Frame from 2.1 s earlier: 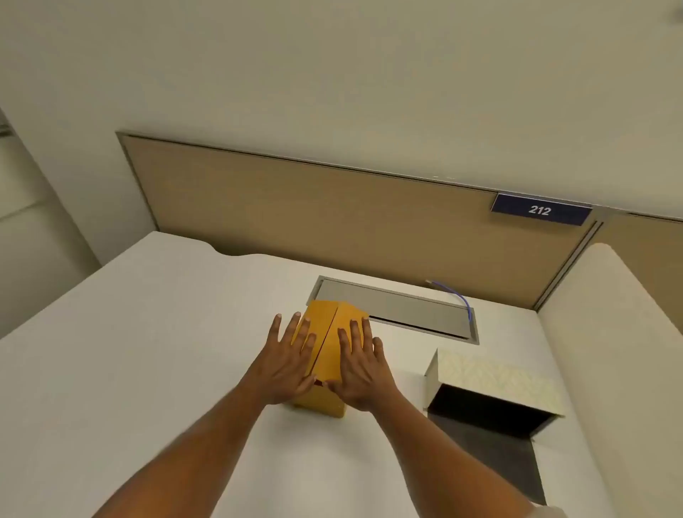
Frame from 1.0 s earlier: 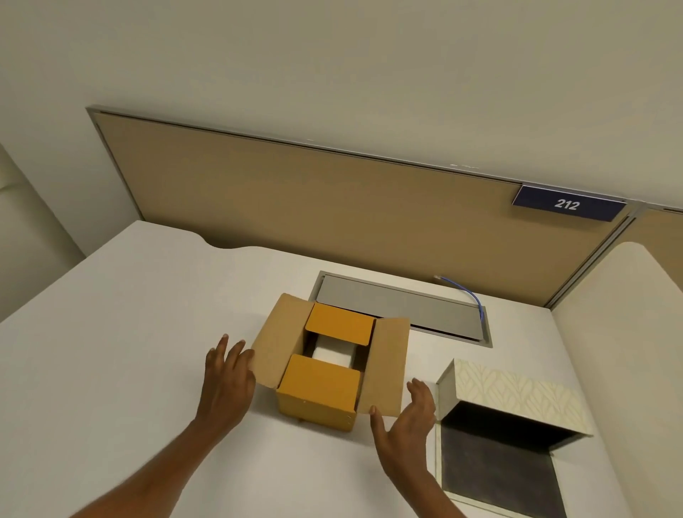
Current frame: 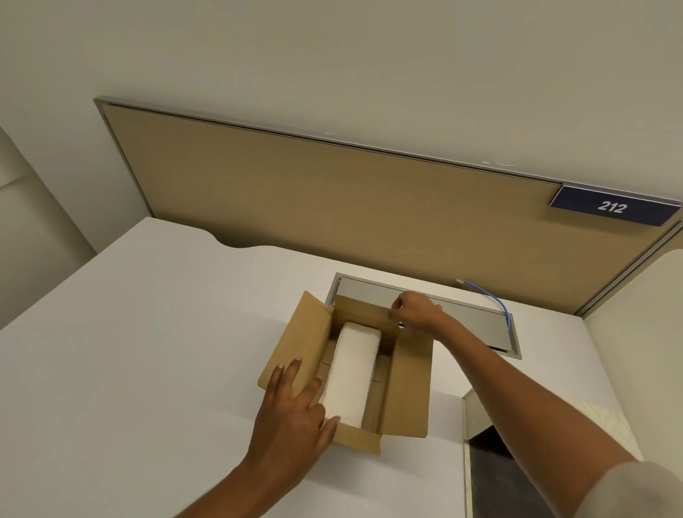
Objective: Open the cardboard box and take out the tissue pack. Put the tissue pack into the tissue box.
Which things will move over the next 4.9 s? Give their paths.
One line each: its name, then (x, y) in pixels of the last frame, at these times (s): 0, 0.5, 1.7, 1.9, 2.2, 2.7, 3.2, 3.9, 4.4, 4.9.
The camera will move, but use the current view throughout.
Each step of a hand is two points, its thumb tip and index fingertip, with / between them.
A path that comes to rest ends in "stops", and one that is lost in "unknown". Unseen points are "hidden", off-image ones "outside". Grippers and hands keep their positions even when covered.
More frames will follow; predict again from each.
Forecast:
white tissue pack: (351, 374) (351, 374) (352, 375) (352, 374) (358, 366) (399, 358) (587, 484) (588, 513) (573, 504) (566, 498)
left hand: (332, 425)/(311, 433) (340, 434)/(327, 425) (352, 364)/(353, 368) (357, 361)/(352, 365) (362, 362)/(362, 358) (387, 351)/(366, 321) (523, 492)/(493, 431) (505, 460)/(506, 459) (496, 451)/(478, 435) outside/(527, 443)
right hand: (393, 315)/(402, 322) (377, 314)/(381, 296) (347, 351)/(368, 359) (351, 349)/(363, 357) (357, 343)/(359, 345) (412, 328)/(408, 317) (606, 454)/(602, 440) (600, 508)/(588, 509) outside outside/(564, 456)

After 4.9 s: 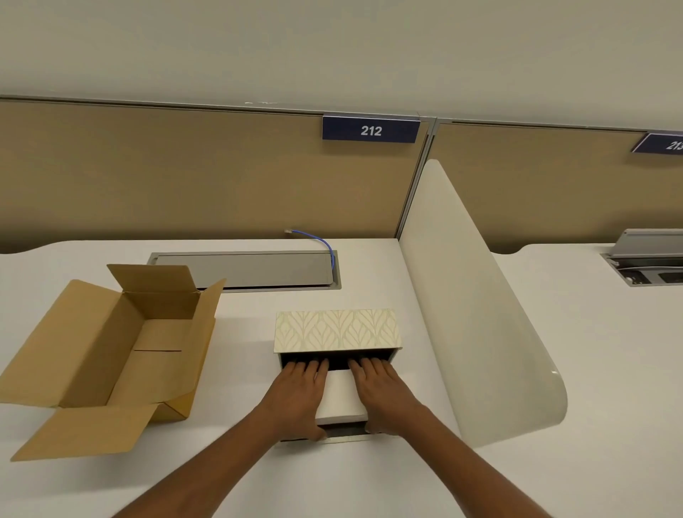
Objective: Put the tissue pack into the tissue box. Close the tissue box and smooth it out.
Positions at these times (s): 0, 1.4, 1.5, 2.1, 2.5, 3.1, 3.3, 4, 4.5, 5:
white tissue pack: (339, 394) (340, 398) (340, 399) (344, 415) (344, 415) (344, 415) (344, 415) (350, 416) (348, 415) (345, 411)
patterned tissue box with hinged lid: (337, 348) (336, 349) (336, 350) (341, 369) (342, 376) (341, 380) (342, 381) (347, 376) stops
left hand: (326, 432)/(322, 360) (321, 383)/(312, 306) (320, 385)/(313, 309) (317, 411)/(306, 346) (319, 458)/(305, 362) (301, 442)/(308, 368) (302, 445)/(307, 371) (317, 442)/(306, 363) (320, 436)/(306, 363) (322, 434)/(308, 360)
right hand: (370, 423)/(353, 359) (367, 401)/(353, 320) (368, 404)/(358, 322) (373, 427)/(378, 348) (394, 462)/(389, 363) (399, 431)/(386, 369) (395, 436)/(387, 369) (380, 449)/(420, 387) (375, 427)/(384, 397) (376, 412)/(386, 396)

